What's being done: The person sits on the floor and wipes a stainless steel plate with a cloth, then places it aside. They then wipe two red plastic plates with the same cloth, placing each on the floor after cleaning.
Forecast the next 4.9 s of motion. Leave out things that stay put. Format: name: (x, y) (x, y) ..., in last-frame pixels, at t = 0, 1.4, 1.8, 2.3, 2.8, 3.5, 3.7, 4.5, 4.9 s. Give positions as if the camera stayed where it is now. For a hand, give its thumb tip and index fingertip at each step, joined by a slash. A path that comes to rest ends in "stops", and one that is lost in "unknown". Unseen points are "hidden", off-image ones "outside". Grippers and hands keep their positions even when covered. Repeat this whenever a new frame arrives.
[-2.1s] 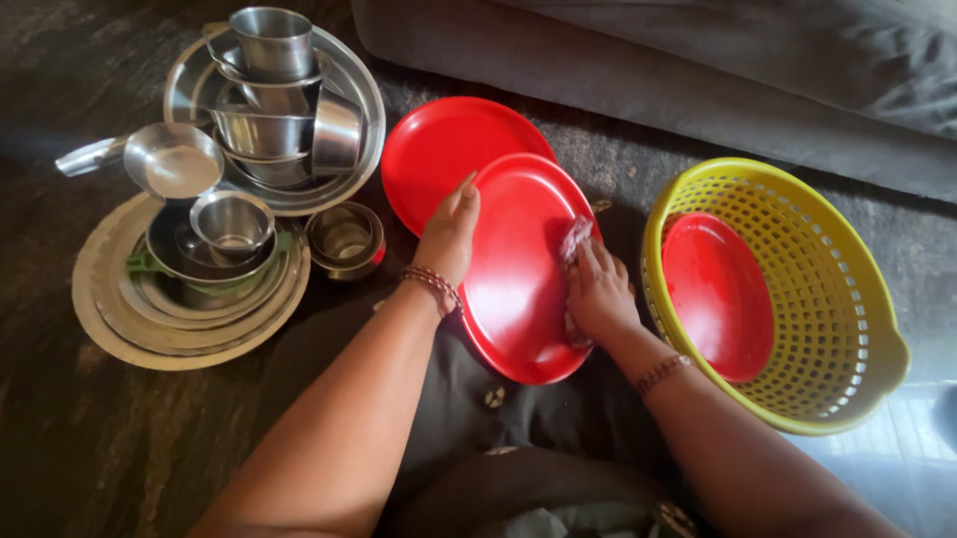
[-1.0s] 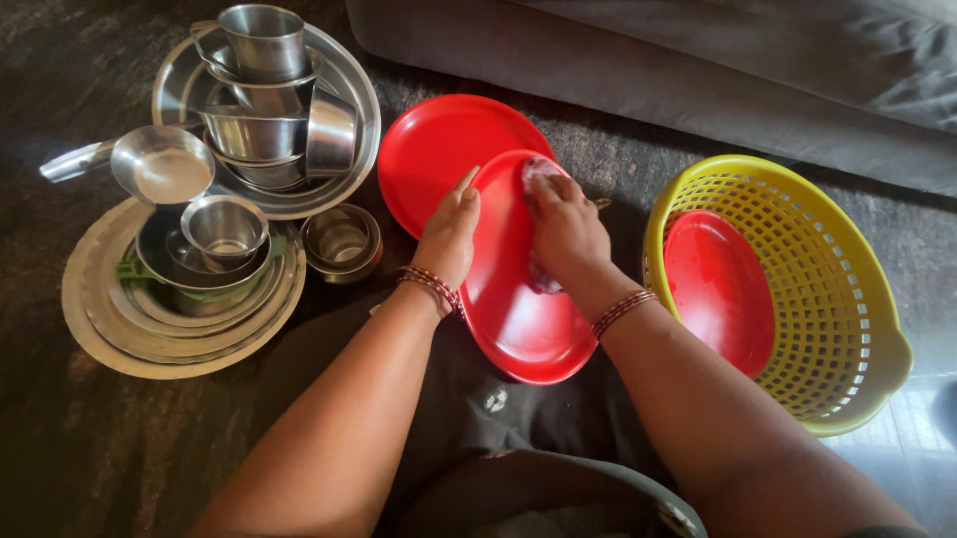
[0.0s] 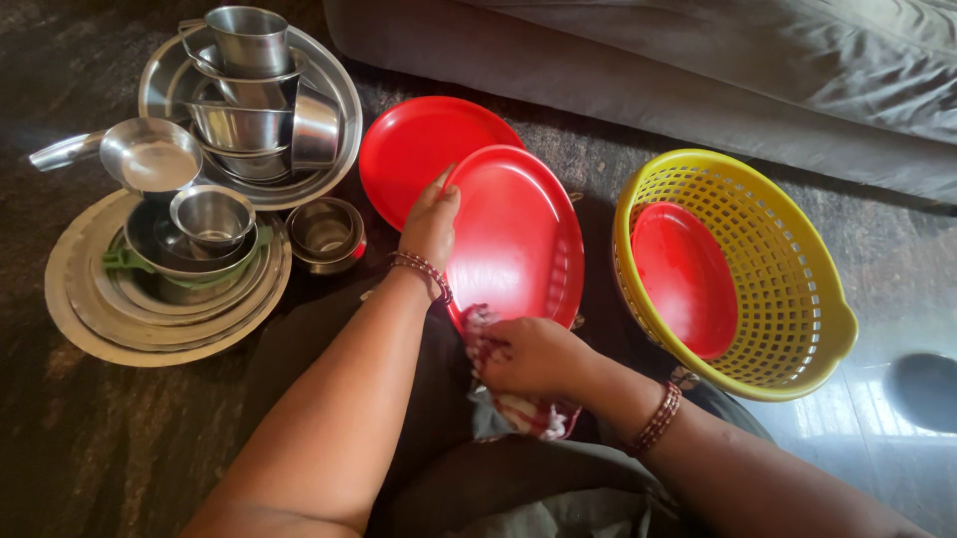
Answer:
red plastic plate: (511, 254) (508, 253) (510, 261) (508, 263) (507, 260) (560, 211) (590, 237) (481, 259) (486, 250)
red and white checked cloth: (511, 381) (497, 302) (461, 227) (551, 197) (554, 362) (664, 294) (750, 286) (501, 286) (436, 253)
left hand: (453, 186)/(460, 171) (421, 168)/(465, 167) (427, 170)/(457, 171) (467, 203)/(466, 172) (450, 192)/(455, 172) (404, 165)/(434, 179) (453, 196)/(439, 194) (413, 175)/(426, 175) (423, 171)/(462, 204)
right hand: (488, 368)/(480, 351) (520, 369)/(504, 310) (464, 280)/(457, 226) (537, 225)/(543, 183) (532, 370)/(539, 341) (682, 252)/(671, 200) (778, 219)/(748, 201) (511, 354)/(502, 291) (450, 309)/(432, 263)

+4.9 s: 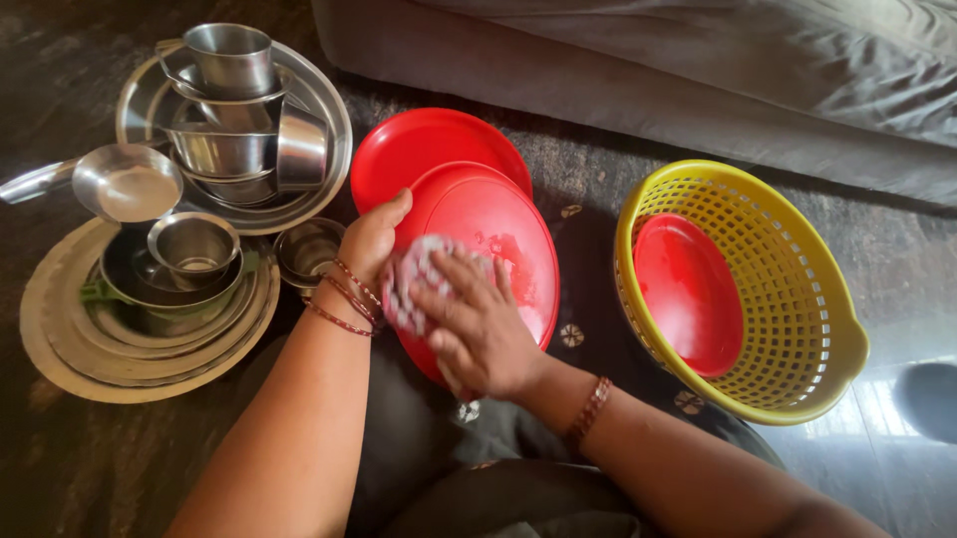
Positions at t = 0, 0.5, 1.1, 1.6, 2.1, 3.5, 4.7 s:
red plastic plate: (476, 273) (476, 286) (479, 276) (480, 277) (482, 281) (544, 158) (493, 261)
red and white checked cloth: (422, 281) (523, 233) (446, 324) (473, 338) (506, 294) (501, 353) (454, 286)
left hand: (409, 193)/(451, 226) (417, 202)/(432, 196) (411, 200)/(422, 193) (416, 202)/(428, 196) (416, 196)/(434, 191) (520, 259)/(535, 211) (416, 184)/(450, 191)
right hand: (437, 341)/(418, 291) (520, 255)/(529, 220) (449, 387)/(434, 340) (484, 399)/(476, 359) (504, 337)/(501, 292) (526, 257)/(482, 275) (467, 339)/(444, 293)

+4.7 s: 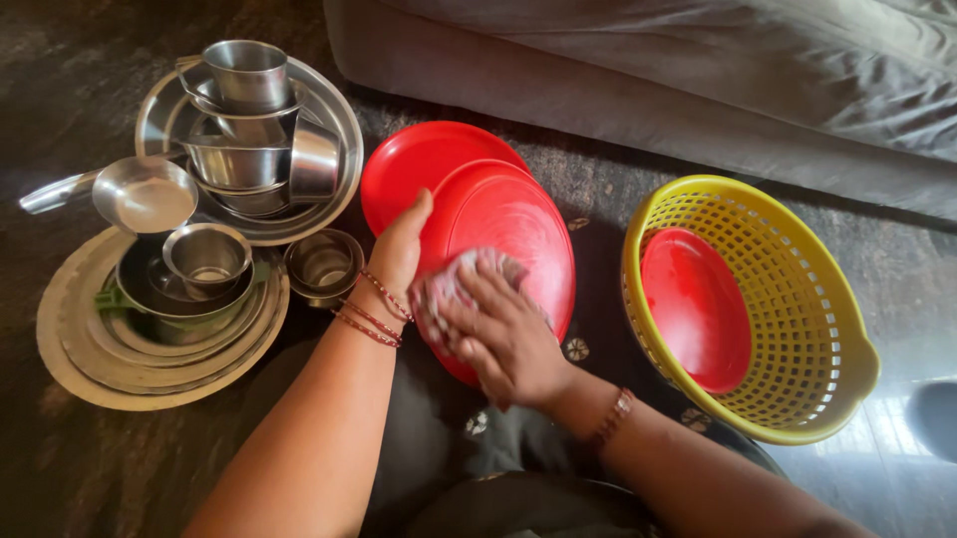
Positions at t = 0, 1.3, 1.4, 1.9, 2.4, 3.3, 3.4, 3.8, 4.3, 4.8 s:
red and white checked cloth: (456, 294) (454, 270) (456, 248) (543, 199) (539, 304) (524, 207) (540, 227) (517, 298) (469, 202) (544, 229)
left hand: (419, 193)/(453, 199) (402, 187)/(477, 211) (390, 184)/(477, 211) (449, 203)/(466, 194) (421, 194)/(445, 197) (420, 187)/(444, 188) (423, 191)/(437, 191) (412, 192)/(438, 193) (404, 193)/(474, 182) (456, 216)/(468, 206)
right hand: (469, 347)/(447, 301) (447, 319)/(441, 271) (442, 294)/(435, 250) (538, 214)/(545, 188) (525, 334)/(530, 299) (515, 227)/(523, 201) (527, 244)/(536, 219) (495, 325)/(501, 289) (448, 242)/(447, 196) (541, 228)/(553, 204)

